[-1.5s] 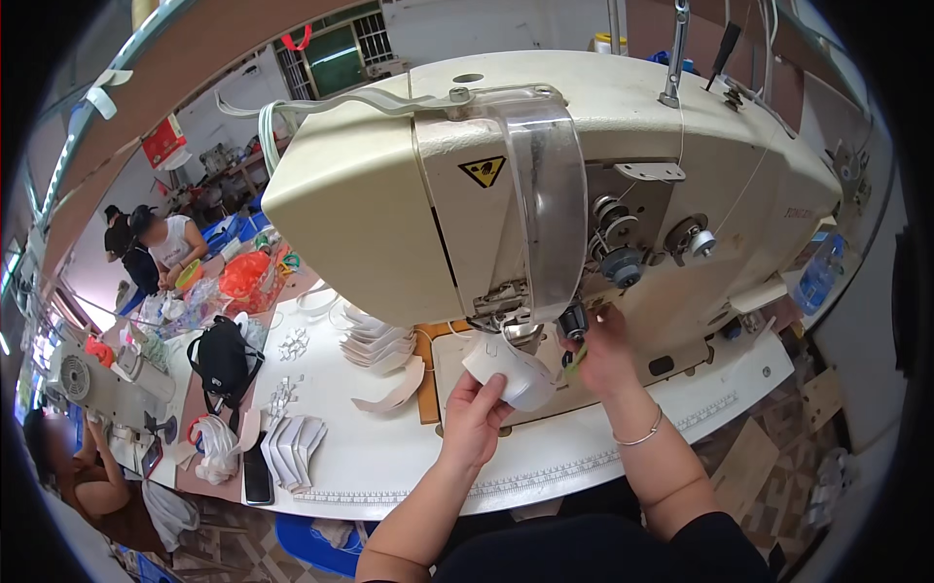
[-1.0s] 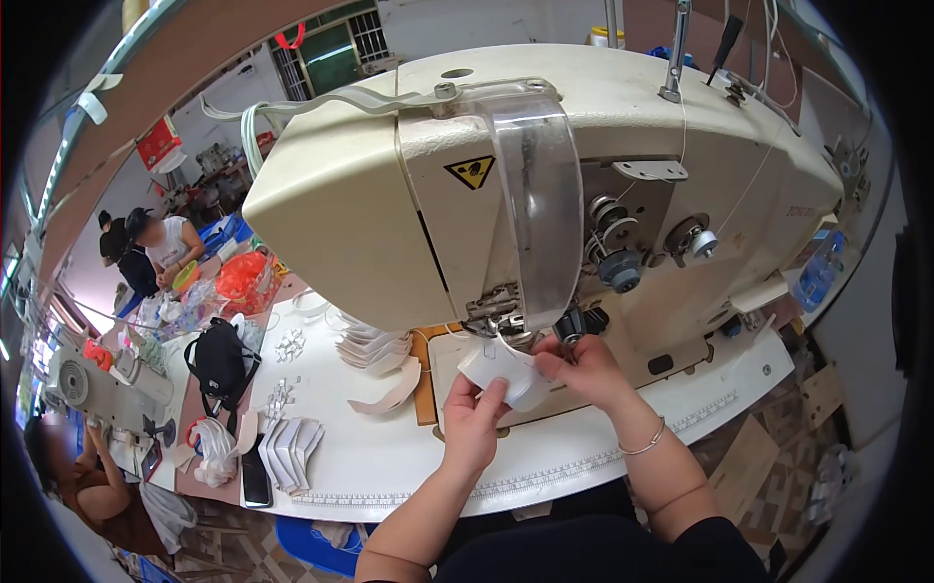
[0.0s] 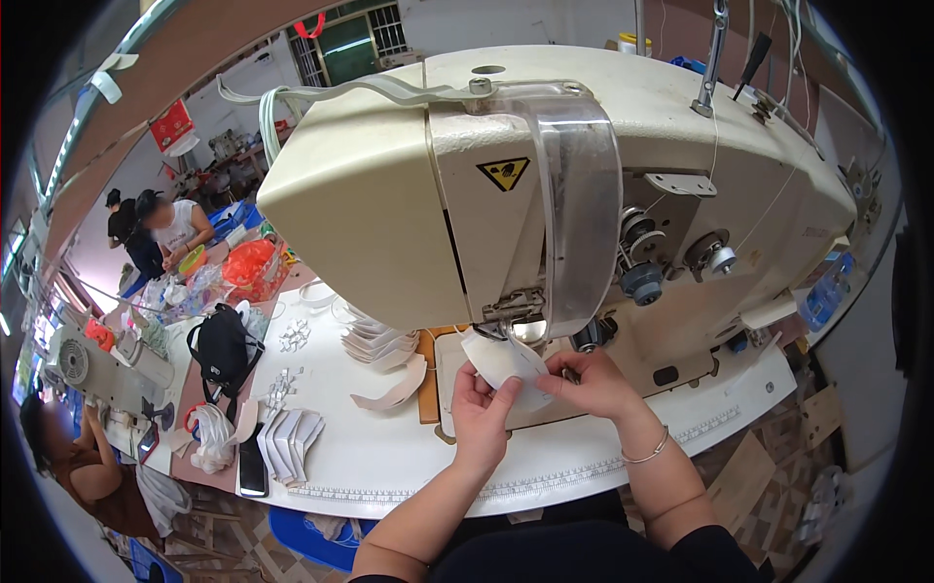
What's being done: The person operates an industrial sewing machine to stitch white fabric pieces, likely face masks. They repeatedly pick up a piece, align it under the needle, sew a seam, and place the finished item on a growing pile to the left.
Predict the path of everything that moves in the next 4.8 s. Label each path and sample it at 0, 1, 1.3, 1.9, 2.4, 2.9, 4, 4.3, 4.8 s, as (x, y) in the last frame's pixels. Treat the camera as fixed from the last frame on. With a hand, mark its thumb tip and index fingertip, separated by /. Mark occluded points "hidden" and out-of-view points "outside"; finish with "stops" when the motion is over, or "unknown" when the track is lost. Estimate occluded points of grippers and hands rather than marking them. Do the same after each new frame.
white fabric piece: (506, 366) (499, 363) (503, 364) (494, 350) (490, 347) (488, 340) (489, 337) (491, 339) (466, 343)
green-handled thread snips: (571, 375) (552, 373) (563, 372) (554, 361) hidden hidden hidden hidden hidden
left hand: (514, 381)/(491, 356) (478, 348)/(473, 337) (506, 389)/(505, 385) (490, 361)/(485, 358) (495, 353)/(487, 339) (491, 344)/(487, 328) (471, 322)/(482, 321) (472, 322)/(482, 318) (477, 347)/(474, 338)
right hand: (538, 387)/(545, 380) (520, 382)/(526, 379) (534, 382)/(538, 380) (523, 363)/(524, 370) (539, 358)/(541, 362) (567, 348)/(572, 329) (532, 367)/(520, 344) stops

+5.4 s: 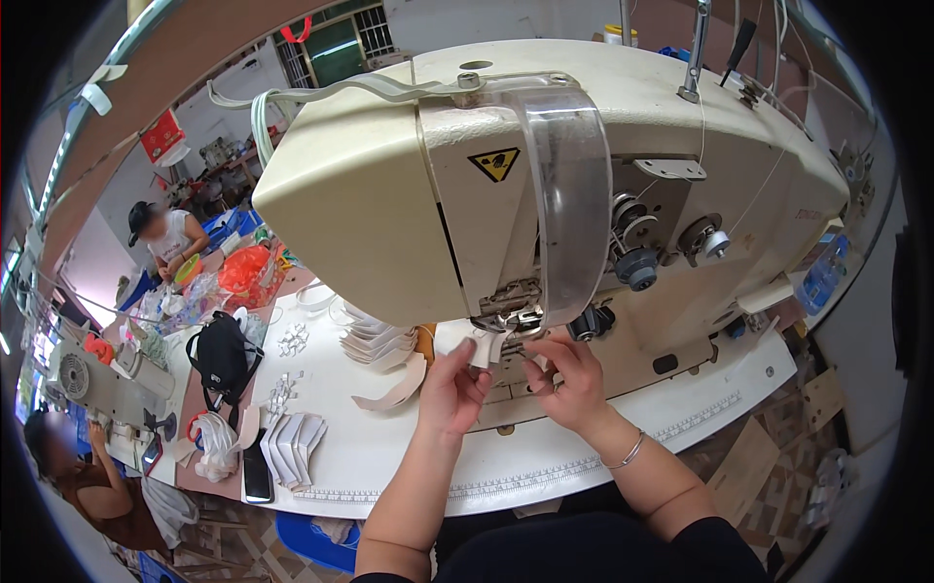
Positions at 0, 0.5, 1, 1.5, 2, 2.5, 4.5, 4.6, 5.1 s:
white fabric piece: (468, 343) (496, 356) (491, 354) (491, 339) (467, 332) (459, 329) (273, 450) stops
white fabric piece: hidden hidden hidden hidden hidden hidden (514, 406) (510, 400) (481, 369)
green-handled thread snips: hidden (559, 362) (552, 376) (559, 380) (565, 391) (555, 405) (567, 387) (565, 380) (541, 382)
left hand: (462, 341)/(469, 339) (506, 391)/(519, 371) (489, 378)/(510, 366) (475, 357)/(495, 344) (475, 332)/(474, 325) (474, 335)/(467, 312) (502, 423)/(501, 418) (501, 409)/(500, 406) (481, 333)/(484, 338)
right hand: (528, 365)/(527, 346) (529, 355)/(527, 362) (523, 354)/(521, 360) (531, 361)/(527, 368) (538, 373)/(533, 382) (528, 400)/(525, 396) (538, 392)/(539, 390) (535, 386)/(536, 385) (515, 354)/(506, 363)

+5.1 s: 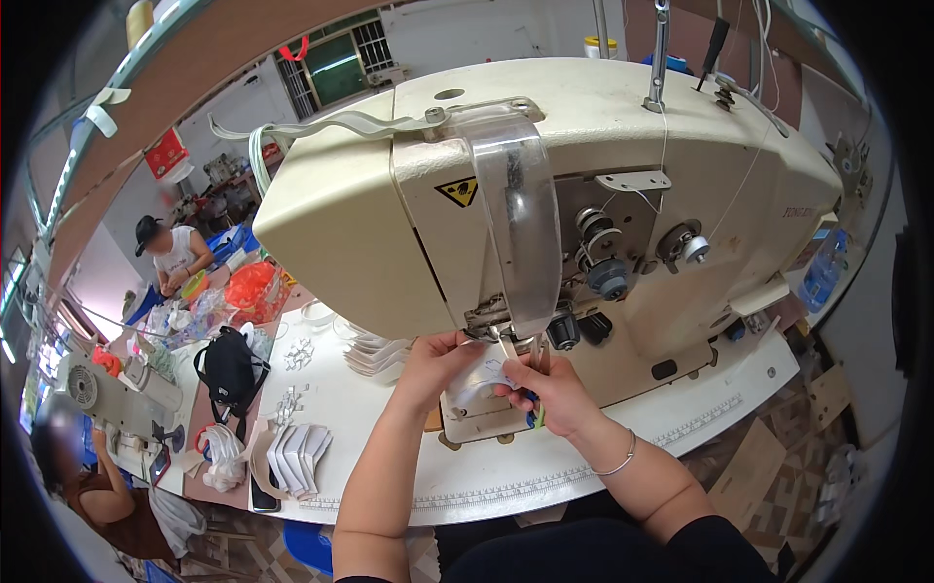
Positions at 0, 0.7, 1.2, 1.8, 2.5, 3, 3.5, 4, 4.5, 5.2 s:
white fabric piece: (479, 379) (486, 363) (495, 351) (476, 341) (476, 338) (464, 344) (494, 380) (485, 379) (492, 379) (521, 383)
green-handled thread snips: (537, 391) (550, 388) (556, 394) (561, 403) (551, 407) (566, 378) (564, 375) (570, 370) (545, 380) (569, 355)
left hand: (479, 344)/(482, 349) (487, 386)/(502, 376) (474, 360)/(489, 355) (467, 336)/(474, 334) (466, 334)/(473, 336) (475, 363)/(484, 352) (488, 367)/(483, 352) (474, 352)/(468, 334) (475, 353)/(471, 338) (491, 380)/(490, 364)
right hand: (510, 363)/(503, 372) (523, 372)/(521, 382) (528, 380)/(520, 388) (535, 390)/(527, 397) (525, 396)/(519, 402) (569, 323)/(565, 332) (561, 321)/(561, 330) (571, 324)/(565, 317) (516, 381)/(515, 376) (543, 366)/(544, 367)

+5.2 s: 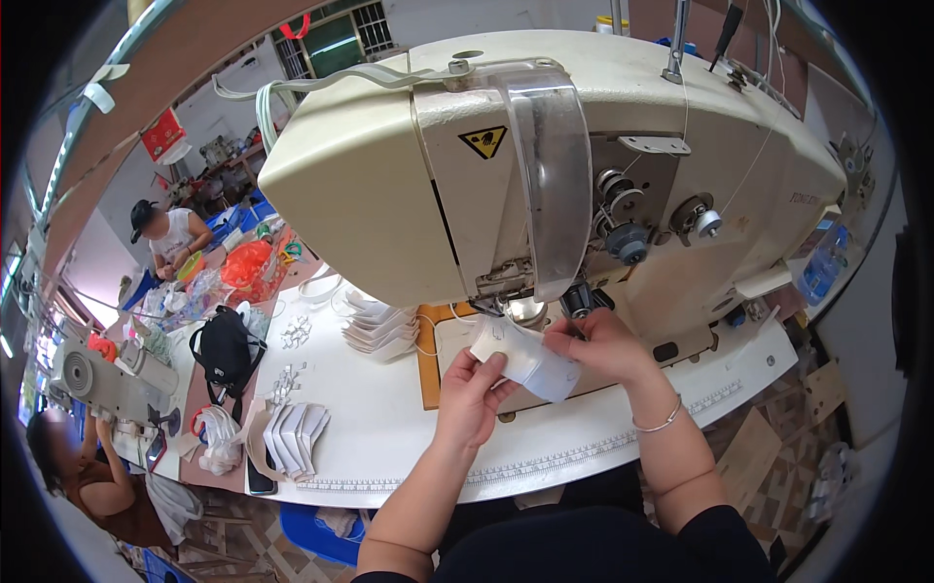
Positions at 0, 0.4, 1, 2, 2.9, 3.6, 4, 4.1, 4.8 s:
white fabric piece: (525, 360) (519, 356) (505, 348) (501, 343) (492, 330) (485, 322) stops
green-handled thread snips: (575, 332) (574, 327) (563, 337) (556, 347) (555, 339) hidden hidden hidden hidden
left hand: (496, 356)/(495, 339) (493, 349)/(489, 341) (510, 359)/(495, 340) (510, 373)/(504, 364) (502, 344)/(493, 333) (490, 323)/(485, 312) (490, 322)/(482, 309) (488, 323)/(480, 310) (482, 305)/(487, 301)
right hand: (549, 342)/(549, 343) (545, 342)/(548, 341) (536, 351)/(539, 349) (525, 358)/(529, 357) (522, 346)/(522, 353) (568, 302)/(579, 295) (537, 337)/(528, 318) stops

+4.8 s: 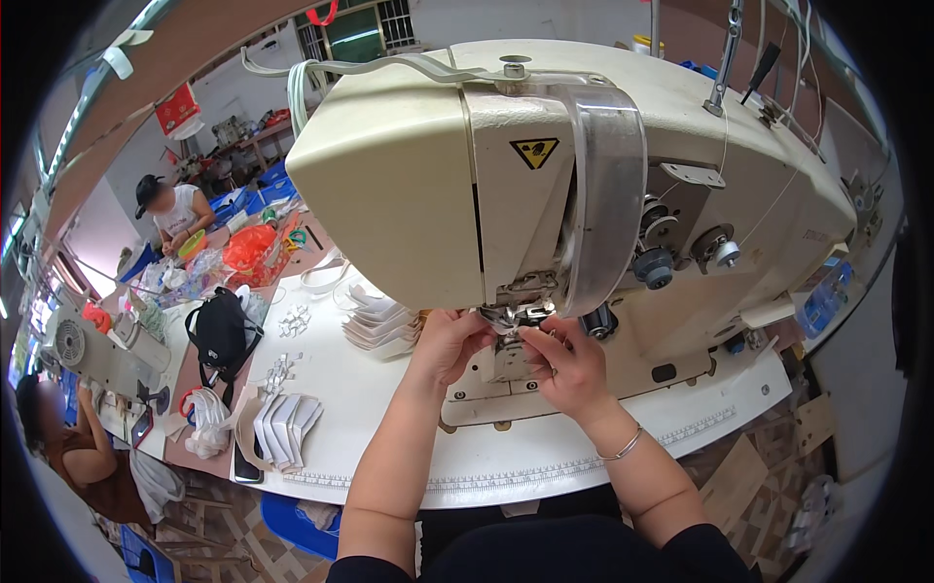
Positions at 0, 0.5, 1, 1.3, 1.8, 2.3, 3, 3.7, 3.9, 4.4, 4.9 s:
white fabric piece: (496, 326) (471, 332) (477, 332) (476, 332) (484, 359) (499, 342) (469, 320) (260, 413) (267, 421) stops
white fabric piece: hidden hidden hidden hidden hidden hidden hidden hidden hidden (475, 400) (489, 360)
green-handled thread snips: hidden hidden hidden hidden (546, 360) (548, 376) (553, 395) (527, 412) (518, 414) (533, 394) (554, 380)
left hand: (488, 312)/(493, 308) (485, 340)/(481, 327) (473, 326)/(476, 320) (465, 322)/(473, 316) (505, 409)/(502, 399) (487, 361)/(507, 348) (483, 330)/(479, 309) (295, 398)/(271, 386) (381, 366)/(368, 354) (453, 389)/(446, 386) (483, 331)/(482, 327)
right hand: (535, 346)/(528, 331) (535, 353)/(527, 335) (534, 353)/(524, 330) (535, 355)/(526, 332) (520, 360)/(523, 372) (524, 354)/(519, 363) (532, 370)/(524, 378) (499, 393)/(495, 399) (490, 400)/(486, 405) (508, 395)/(511, 384) (528, 351)/(518, 357)

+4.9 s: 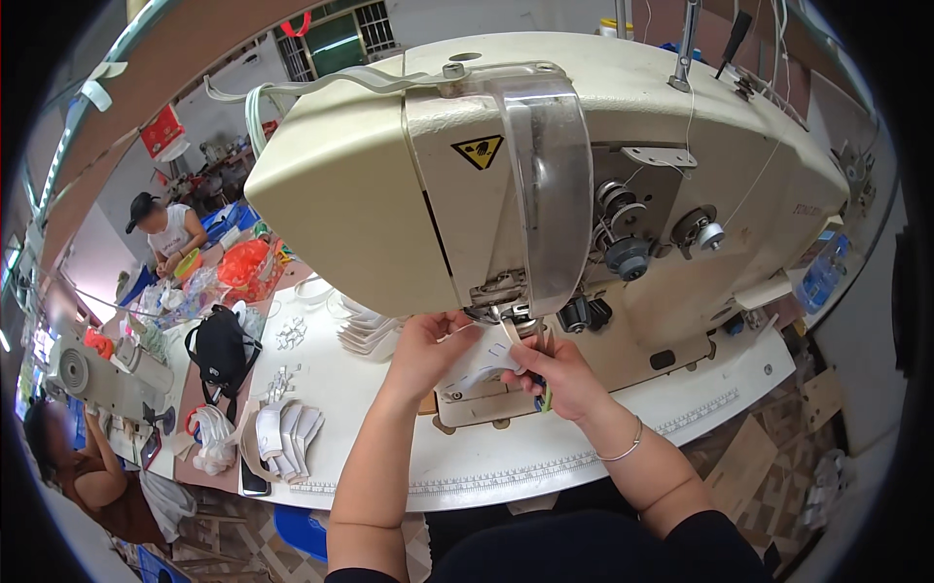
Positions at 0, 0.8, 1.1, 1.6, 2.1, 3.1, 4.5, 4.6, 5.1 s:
white fabric piece: (479, 360) (485, 348) (495, 340) (471, 327) (473, 325) (476, 336) (507, 365) stops
green-handled thread snips: (546, 376) (545, 374) (548, 378) (559, 386) (554, 389) (547, 392) (559, 351) (555, 351) (573, 339)
left hand: (471, 332)/(470, 328) (479, 364)/(498, 351) (469, 347)/(490, 339) (465, 323)/(468, 320) (465, 320)/(467, 319) (486, 348)/(482, 333) (478, 351)/(473, 340) (493, 358)/(481, 341) (514, 372)/(491, 345)
right hand: (517, 348)/(508, 355) (515, 354)/(513, 365) (519, 361)/(512, 368) (531, 370)/(524, 377) (525, 375)/(518, 382) (519, 377)/(514, 382) (527, 359)/(531, 357) (527, 357)/(532, 354) (548, 331)/(554, 324)

